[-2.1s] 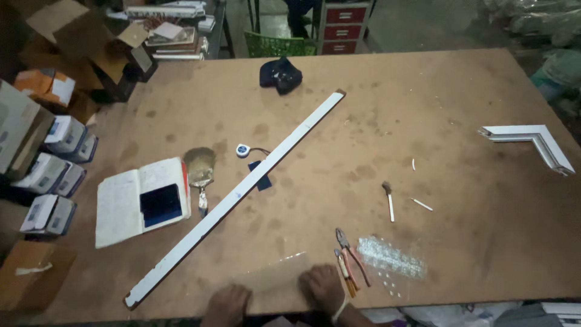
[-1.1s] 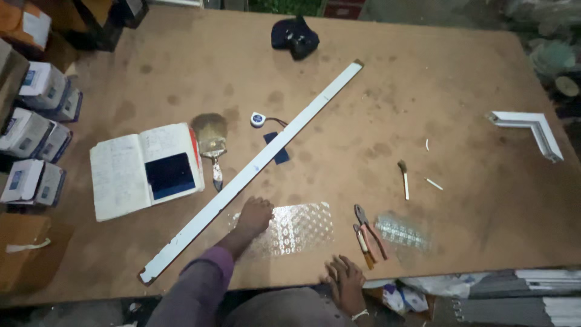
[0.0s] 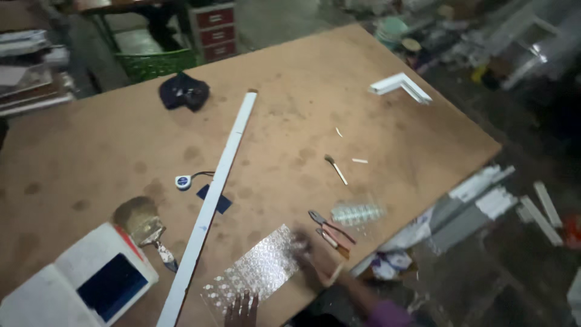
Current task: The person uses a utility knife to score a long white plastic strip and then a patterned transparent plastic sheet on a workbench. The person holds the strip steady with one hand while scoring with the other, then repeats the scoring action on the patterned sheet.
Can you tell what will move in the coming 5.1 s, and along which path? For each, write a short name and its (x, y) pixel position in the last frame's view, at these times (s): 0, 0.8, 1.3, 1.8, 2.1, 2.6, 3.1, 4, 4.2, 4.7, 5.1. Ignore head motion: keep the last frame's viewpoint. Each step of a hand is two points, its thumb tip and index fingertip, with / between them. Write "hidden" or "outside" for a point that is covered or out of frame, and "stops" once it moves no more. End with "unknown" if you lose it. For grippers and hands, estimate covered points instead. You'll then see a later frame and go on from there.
patterned transparent sheet: (252, 272) (261, 262) (257, 257) (257, 257) (251, 262) (252, 262) (257, 265) stops
red-handled pliers: (329, 228) (329, 228) (329, 228) (317, 215) (319, 213) (325, 208) (298, 252) (290, 296) (288, 298) (295, 188) (297, 150)
yellow-handled scoring knife: (331, 242) (331, 242) (331, 242) (331, 242) (331, 242) (331, 242) (331, 242) (324, 234) (324, 241) (396, 283) (404, 282)
left hand: (260, 292)/(260, 275) (272, 316)/(253, 285) outside (286, 307)/(281, 300) (274, 274)/(270, 268) (272, 277)/(268, 270) (301, 250)/(309, 240) (302, 296)/(298, 284) (299, 295)/(298, 294) (304, 190)/(293, 183) (230, 220)/(208, 210)
right hand: (295, 252)/(291, 231) (338, 208)/(333, 206) (338, 259)/(337, 245) (322, 241)/(326, 226) (322, 238)/(326, 217) (330, 225)/(325, 209) (315, 263)/(307, 252) (328, 245)/(327, 233) (327, 249)/(323, 235) (400, 296)/(396, 284) (403, 282)/(397, 269)

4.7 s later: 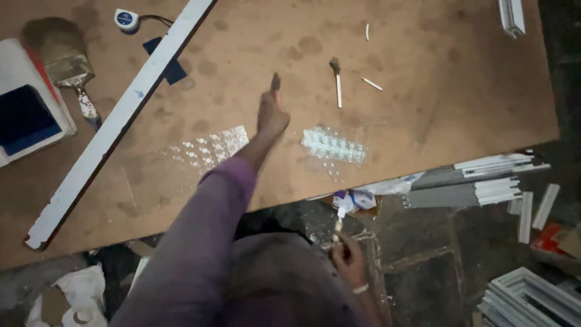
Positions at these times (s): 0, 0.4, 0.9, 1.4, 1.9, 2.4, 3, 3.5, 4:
patterned transparent sheet: (186, 166) (186, 166) (186, 166) (202, 166) (236, 184) (234, 186) (224, 187) stops
long white strip: (129, 107) (129, 107) (35, 95) (50, 89) (190, 141) (260, 152) (271, 147) (275, 150) (279, 152)
red-handled pliers: (276, 93) (296, 42) (296, 42) (296, 42) (296, 42) (296, 42) (296, 42) (296, 42) hidden
yellow-handled scoring knife: (339, 233) (347, 234) (258, 174) (245, 174) (274, 185) (302, 210) (310, 239) (308, 253) (305, 255)
left hand: (283, 99)/(273, 85) (178, 102)/(150, 79) (115, 148)/(69, 132) (126, 165)/(101, 158) (228, 197)/(208, 190) (277, 189)/(258, 186) (277, 189)/(259, 157) (277, 202)/(263, 153) (275, 207)/(259, 154)
right hand: (335, 245)/(338, 233) (346, 234)/(348, 220) (258, 198)/(256, 185) (233, 188)/(238, 175) (266, 192)/(266, 186) (289, 225)/(293, 207) (294, 238)/(302, 237) (296, 248)/(300, 247) (291, 250)/(294, 241)

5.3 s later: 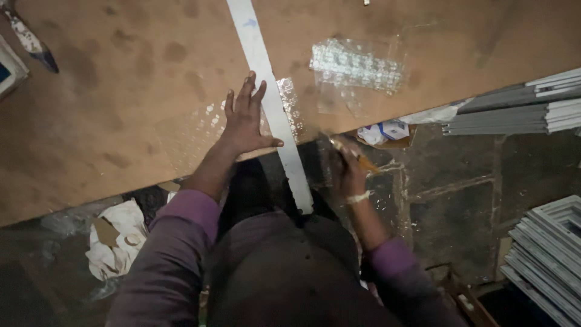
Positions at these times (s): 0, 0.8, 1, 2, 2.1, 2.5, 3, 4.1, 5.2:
long white strip: (268, 91) (270, 90) (270, 91) (273, 99) (273, 97) (271, 96) (264, 103) (256, 95) (253, 88)
yellow-handled scoring knife: (350, 153) (299, 95) (296, 96) (306, 150) (315, 168) (312, 188) (309, 200) (304, 111) (281, 101)
left hand: (281, 147)/(261, 82) (283, 148)/(264, 81) (283, 147)/(266, 81) (283, 147)/(265, 80) (283, 147)/(266, 80) (280, 147)/(262, 80) (272, 154)/(254, 91) stops
right hand: (348, 145)/(338, 140) (285, 93)/(287, 84) (282, 95)/(285, 83) (301, 151)/(301, 142) (310, 164)/(313, 159) (303, 186)/(307, 171) (298, 192)/(300, 177) (296, 108)/(298, 99) (272, 101)/(274, 90)

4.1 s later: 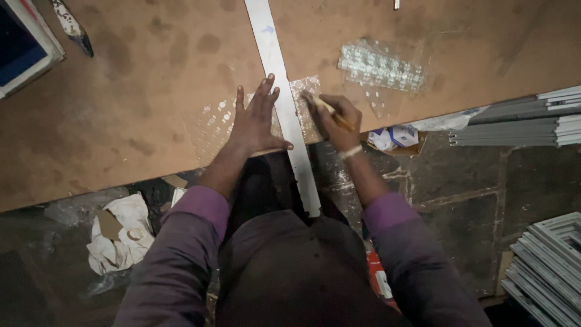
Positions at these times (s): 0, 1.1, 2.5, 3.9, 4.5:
long white strip: (281, 91) (279, 84) (276, 78) (255, 4) (257, 6)
yellow-handled scoring knife: (328, 109) (307, 98) (320, 171) hidden (313, 167)
left hand: (290, 152)/(274, 88) (291, 150)/(277, 85) (288, 151)/(276, 84) (274, 132)/(262, 92) (276, 131)/(265, 91)
right hand: (321, 106)/(322, 97) (298, 97)/(301, 87) (318, 165)/(323, 160) (283, 163)/(291, 156) (291, 148)/(296, 141)

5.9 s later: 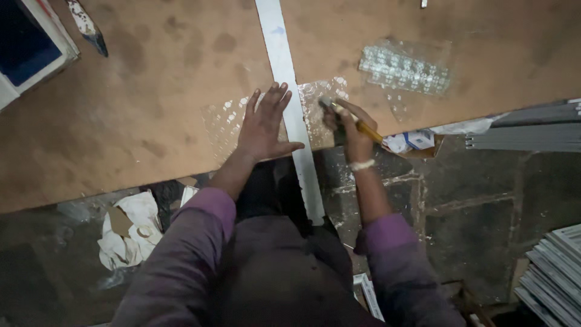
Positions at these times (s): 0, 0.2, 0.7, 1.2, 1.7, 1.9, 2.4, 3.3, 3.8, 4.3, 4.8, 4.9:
long white strip: (290, 91) (289, 90) (287, 88) (289, 90) (289, 96) (289, 95) (290, 96) (292, 106) (292, 106) (292, 100) (287, 112) (288, 112)
yellow-handled scoring knife: (350, 118) (336, 115) (329, 111) (318, 102) (315, 102) (318, 123) (377, 188) (316, 111) (315, 120) (350, 189) (317, 204) (320, 204)
left hand: (301, 147)/(287, 91) (302, 148)/(288, 92) (300, 150)/(288, 93) (302, 150)/(289, 93) (302, 149)/(289, 93) (301, 150)/(288, 92) (300, 149)/(288, 93) (301, 150)/(289, 93) (301, 149)/(290, 93) (300, 146)/(289, 93) (289, 150)/(283, 100) (290, 151)/(284, 100)
right hand: (346, 111)/(339, 104) (330, 106)/(326, 98) (321, 104)/(322, 96) (307, 96)/(308, 91) (304, 98)/(306, 96) (307, 122)/(312, 115) (384, 185)/(372, 179) (307, 111)/(311, 97) (308, 122)/(308, 106) (337, 193)/(338, 180) (312, 201)/(315, 187) (313, 200)/(316, 186)

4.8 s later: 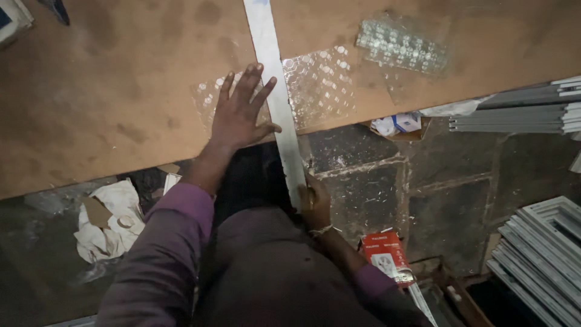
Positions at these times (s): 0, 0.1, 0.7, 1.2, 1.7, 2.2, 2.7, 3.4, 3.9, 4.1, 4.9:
long white strip: (276, 91) (278, 91) (274, 67) (271, 60) (272, 72) (275, 80) (274, 78) (268, 90) (265, 88) (265, 86) (259, 67)
yellow-handled scoring knife: (309, 188) (312, 188) (312, 192) (329, 106) (305, 85) (300, 95) (322, 184) (302, 181) (299, 181) (299, 182) (325, 167)
left hand: (279, 132)/(272, 77) (281, 133)/(273, 77) (280, 137)/(271, 76) (281, 137)/(270, 76) (280, 137)/(271, 77) (281, 138)/(271, 78) (280, 139)/(269, 79) (256, 128)/(246, 85) (256, 133)/(252, 88) (270, 135)/(263, 83) (270, 137)/(262, 82)
right hand: (303, 185)/(306, 170) (305, 184)/(307, 169) (304, 185)/(308, 171) (328, 109)/(331, 94) (296, 81)/(300, 74) (292, 89)/(294, 81) (319, 181)/(323, 173) (291, 188)/(297, 184) (287, 188)/(292, 184) (288, 189)/(293, 183) (323, 176)/(322, 166)

